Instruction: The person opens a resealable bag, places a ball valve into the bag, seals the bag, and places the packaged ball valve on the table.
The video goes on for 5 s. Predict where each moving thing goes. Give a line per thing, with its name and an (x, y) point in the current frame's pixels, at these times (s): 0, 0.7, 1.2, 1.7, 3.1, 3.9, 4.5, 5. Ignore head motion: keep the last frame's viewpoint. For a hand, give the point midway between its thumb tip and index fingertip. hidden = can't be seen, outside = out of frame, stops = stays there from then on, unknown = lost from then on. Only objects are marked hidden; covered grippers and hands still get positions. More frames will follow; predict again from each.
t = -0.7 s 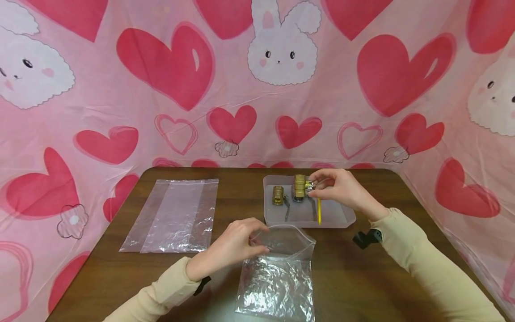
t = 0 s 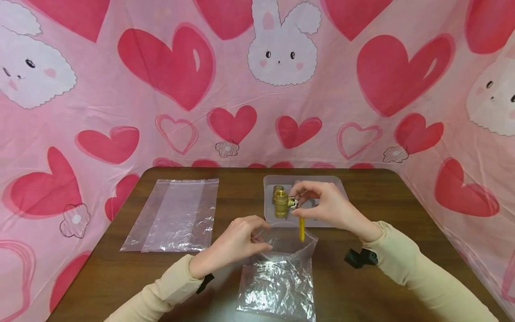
brass ball valve with yellow handle: (286, 205) (281, 232) (278, 241) (278, 251) (284, 260) (284, 261) (280, 275) (281, 280)
clear resealable plastic bag: (278, 274) (279, 276) (281, 274) (282, 277) (282, 278) (282, 276) (284, 262) (286, 250)
left hand: (271, 241) (271, 239) (272, 240) (273, 241) (276, 242) (270, 241) (259, 224) (254, 210)
right hand: (292, 209) (288, 233) (284, 240) (285, 248) (310, 255) (321, 242) (326, 225) (329, 220)

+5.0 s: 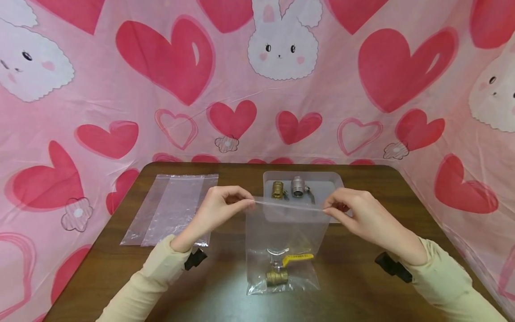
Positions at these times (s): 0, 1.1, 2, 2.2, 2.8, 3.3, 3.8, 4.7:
brass ball valve with yellow handle: (279, 274) (278, 264) (277, 265) stops
clear resealable plastic bag: (284, 245) (286, 234) (284, 238) (284, 239) (284, 240) (283, 241) stops
left hand: (253, 205) (255, 202) (265, 208) (267, 211) (271, 212) (275, 213) (280, 217) (280, 216)
right hand: (328, 215) (333, 213) (322, 215) (320, 216) (313, 219) (306, 220) (296, 224) (297, 222)

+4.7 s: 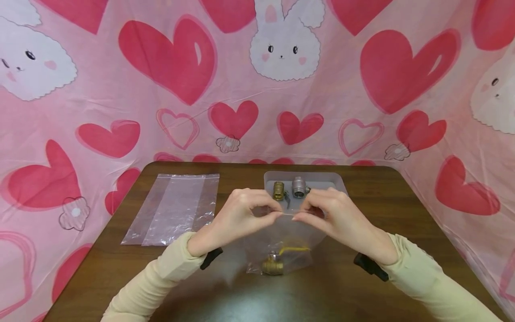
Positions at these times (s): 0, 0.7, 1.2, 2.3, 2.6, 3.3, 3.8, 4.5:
brass ball valve with yellow handle: (275, 265) (276, 266) (276, 265) (276, 266) (277, 266) (272, 264) (266, 264) (282, 286)
clear resealable plastic bag: (282, 241) (286, 240) (284, 237) (287, 239) (286, 238) (279, 233) (272, 230) (284, 240)
left hand: (282, 217) (265, 214) (256, 203) (265, 205) (268, 207) (259, 197) (250, 190) (253, 193)
right hand: (299, 222) (323, 223) (326, 221) (334, 220) (318, 235) (295, 250) (289, 254) (305, 268)

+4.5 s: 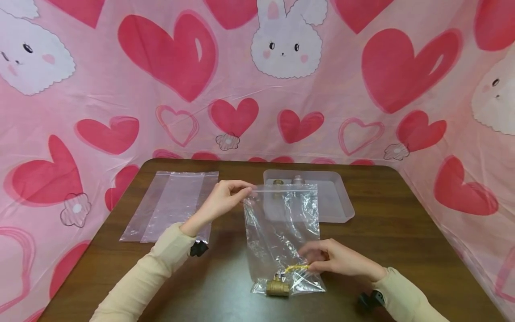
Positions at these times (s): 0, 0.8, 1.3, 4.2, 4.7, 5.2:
brass ball valve with yellow handle: (281, 284) (307, 293) (329, 287) hidden hidden hidden
clear resealable plastic bag: (283, 238) (306, 246) (330, 240) hidden hidden hidden
left hand: (253, 191) (254, 208) (246, 215) (241, 218) stops
right hand: (304, 266) (330, 271) (355, 265) unknown

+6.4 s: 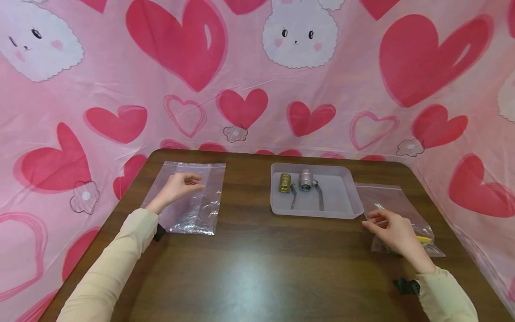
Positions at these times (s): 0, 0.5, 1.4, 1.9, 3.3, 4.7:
clear resealable plastic bag: (192, 199) (192, 199) (192, 199) (191, 198) (194, 191) (232, 227)
left hand: (200, 183) (186, 179) (177, 172) (176, 172) (170, 167) (212, 181)
right hand: (369, 224) (326, 225) (258, 231) (232, 227) (215, 220) (255, 236)

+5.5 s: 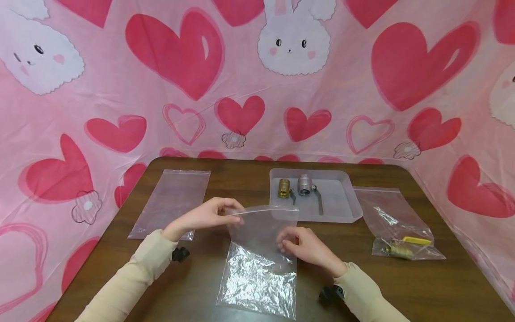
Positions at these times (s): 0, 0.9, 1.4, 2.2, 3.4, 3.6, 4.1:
clear resealable plastic bag: (260, 259) (278, 264) (276, 267) (275, 267) (267, 271) (265, 272) (264, 278)
left hand: (241, 220) (250, 229) (252, 231) (257, 229) (264, 230) (264, 233) (266, 238)
right hand: (281, 247) (295, 237) (295, 229) (294, 230) (295, 240) (293, 241) (288, 241)

